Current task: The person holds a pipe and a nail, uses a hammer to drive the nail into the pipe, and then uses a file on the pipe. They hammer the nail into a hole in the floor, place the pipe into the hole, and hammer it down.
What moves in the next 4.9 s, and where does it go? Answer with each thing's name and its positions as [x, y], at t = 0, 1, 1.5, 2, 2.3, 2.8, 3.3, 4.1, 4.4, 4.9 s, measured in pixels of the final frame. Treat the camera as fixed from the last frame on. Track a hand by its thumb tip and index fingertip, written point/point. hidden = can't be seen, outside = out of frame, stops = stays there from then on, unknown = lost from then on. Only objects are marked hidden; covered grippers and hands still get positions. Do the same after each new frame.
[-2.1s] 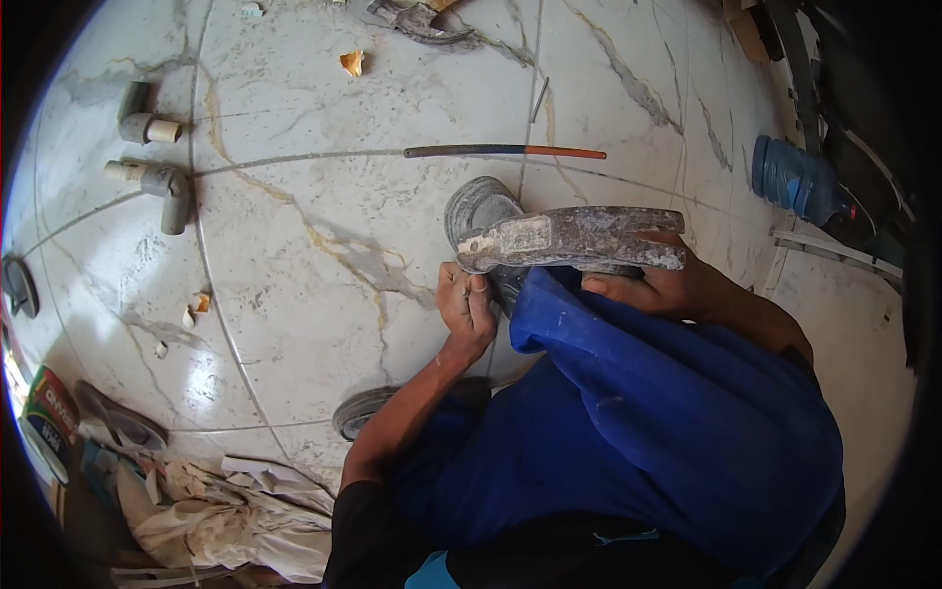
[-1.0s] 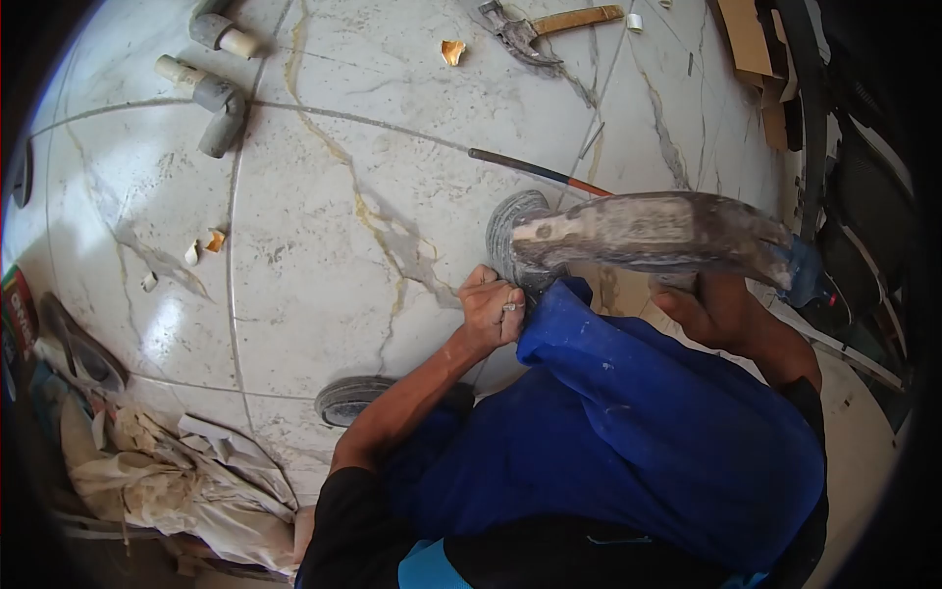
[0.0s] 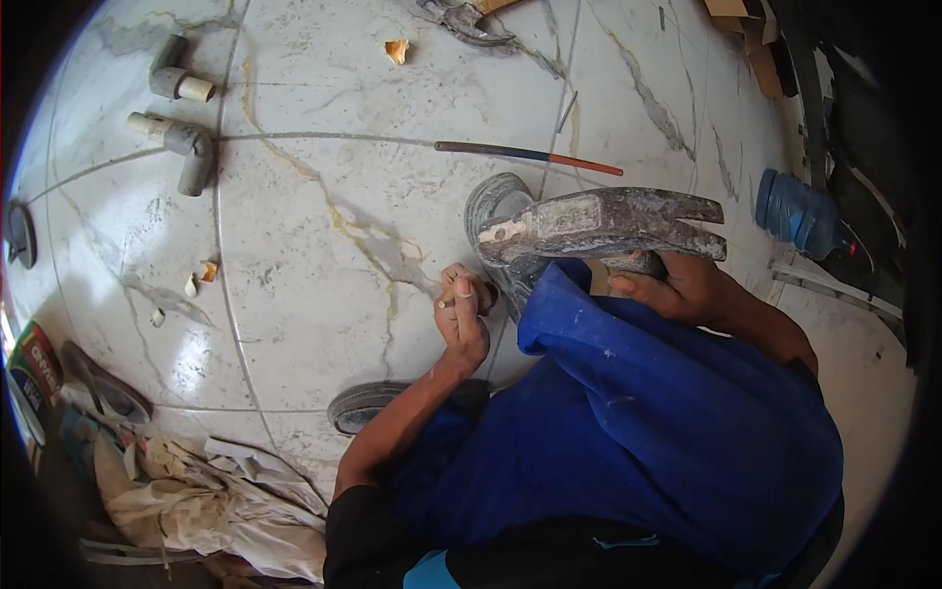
claw hammer with orange and black handle: [611, 236] [557, 293] [526, 303] [560, 239] [539, 246] [516, 266] [544, 300] [626, 201] [620, 195] [644, 171]
gray PVC elbow pipe: [486, 296] [486, 296] [486, 296] [486, 296] [486, 296] [486, 296] [486, 296] [486, 296] [466, 301] [360, 259]
metal nail: [449, 303] hidden hidden [439, 298] hidden hidden hidden [405, 285] [386, 295] [358, 311]
left hand: [455, 276]/[475, 301] [486, 283]/[491, 276] [488, 279]/[490, 276] [439, 292]/[463, 298] [450, 280]/[482, 292] [488, 282]/[490, 264] [500, 282]/[508, 281] [386, 276]/[421, 285] [477, 296]/[454, 278] [342, 274]/[367, 255]
right hand: [611, 284]/[601, 235] [577, 333]/[563, 265] [568, 324]/[563, 276] [568, 290]/[565, 226] [552, 300]/[538, 228] [543, 312]/[539, 255] [588, 319]/[568, 269] [612, 273]/[607, 223] [616, 240]/[611, 214] [623, 177]/[627, 169]

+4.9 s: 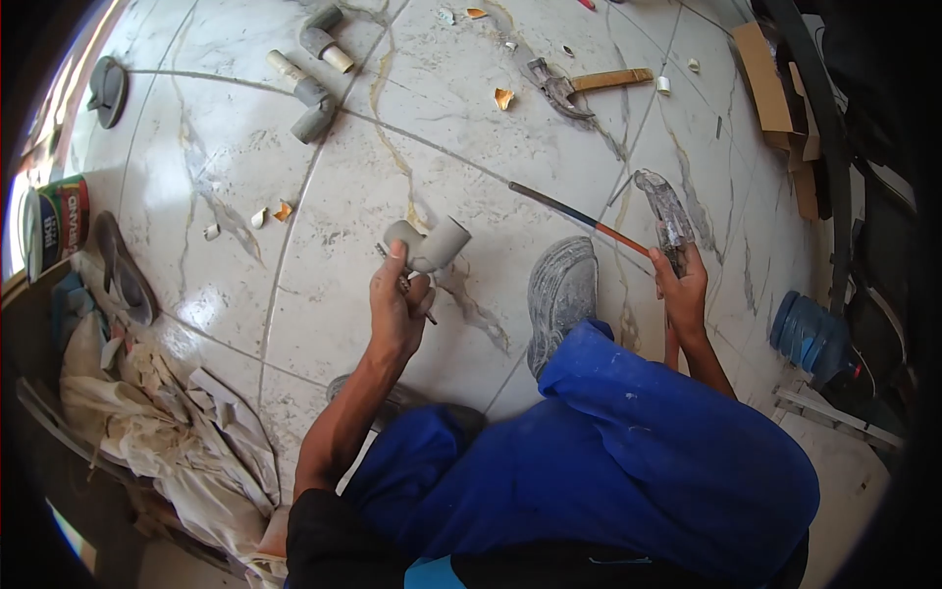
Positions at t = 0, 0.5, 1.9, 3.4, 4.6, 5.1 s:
claw hammer with orange and black handle: [673, 250] [605, 192] stops
gray PVC elbow pipe: [427, 246] [420, 262] [469, 261] [570, 264] [571, 259] [487, 253]
metal nail: [409, 287] hidden hidden [480, 176] hidden [471, 227]
left hand: [409, 250]/[433, 246] [391, 235]/[455, 214] [453, 225]/[465, 252] [501, 177]/[506, 186] [508, 165]/[507, 198] [491, 258]/[464, 191]
right hand: [653, 246]/[658, 242] [601, 205]/[610, 193] [490, 258]/[474, 232] [575, 277]/[569, 248] [563, 268]/[549, 233] [508, 236]/[473, 226]

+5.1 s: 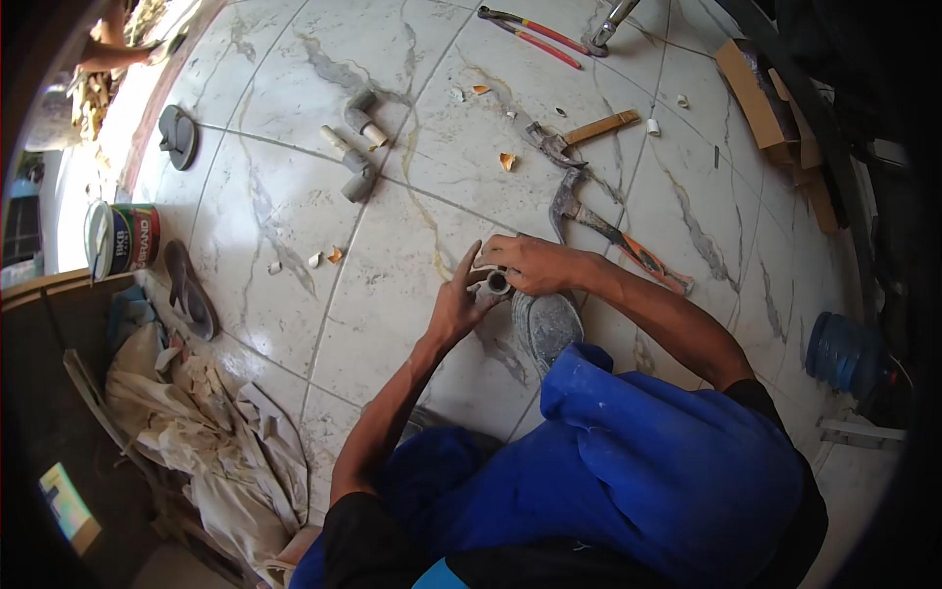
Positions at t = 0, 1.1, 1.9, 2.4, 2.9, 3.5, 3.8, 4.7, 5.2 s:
claw hammer with orange and black handle: [606, 230] [606, 230] [606, 230] [605, 232] [606, 235] [606, 247] [643, 258] [622, 268] [640, 281]
gray PVC elbow pipe: [493, 287] [511, 332] [505, 316] stops
metal nail: [483, 268] hidden hidden hidden hidden [515, 322] [487, 294] [518, 339] [536, 365]
left hand: [500, 293]/[476, 238] [512, 339]/[514, 311] [514, 325]/[507, 299] [468, 277]/[473, 312] [482, 299]/[488, 328] [541, 308]/[521, 316] [506, 283]/[513, 311] [518, 295]/[514, 306] [558, 352]/[530, 350]
right hand: [510, 272]/[481, 265] [547, 226]/[540, 216] [610, 207]/[613, 195] [609, 241]/[621, 223] [612, 242]/[623, 225] [617, 255]/[626, 239] [627, 288]/[631, 268] [623, 293]/[620, 275] [628, 312]/[631, 316]

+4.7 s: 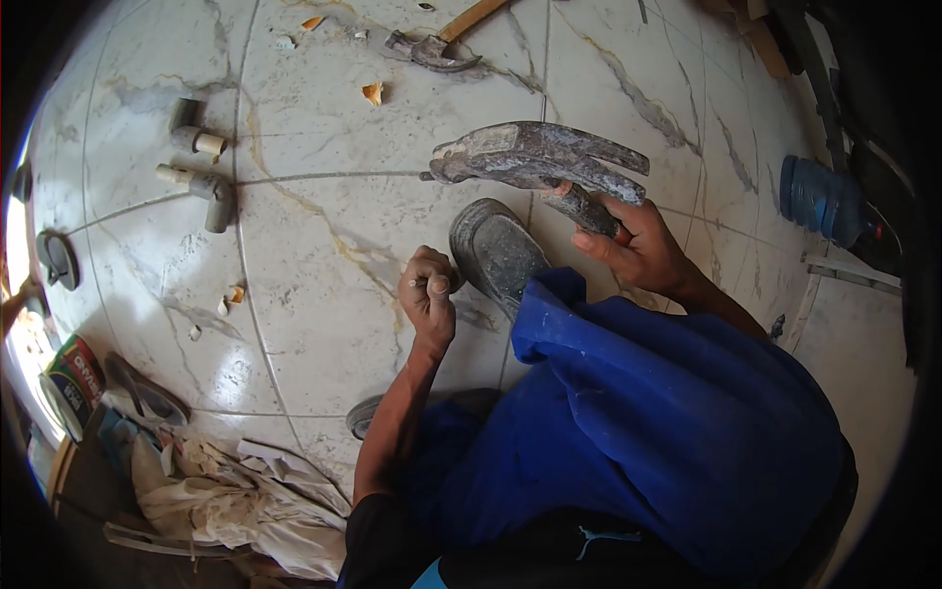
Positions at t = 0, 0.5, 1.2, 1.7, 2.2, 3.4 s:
claw hammer with orange and black handle: [567, 188] [585, 198] [605, 259] [610, 268] [565, 278] [610, 224]
metal nail: [465, 311] [496, 333] [472, 289] [456, 283] [457, 282] [436, 291]
left hand: [442, 274]/[445, 278] [517, 309]/[483, 318] [482, 270]/[462, 279] [461, 255]/[453, 274] [454, 250]/[455, 272] [506, 293]/[480, 314]
right hand: [580, 236]/[568, 204] [591, 251]/[595, 249] [600, 284]/[601, 250] [602, 285]/[598, 252] [598, 289]/[591, 259] [612, 267]/[618, 246]

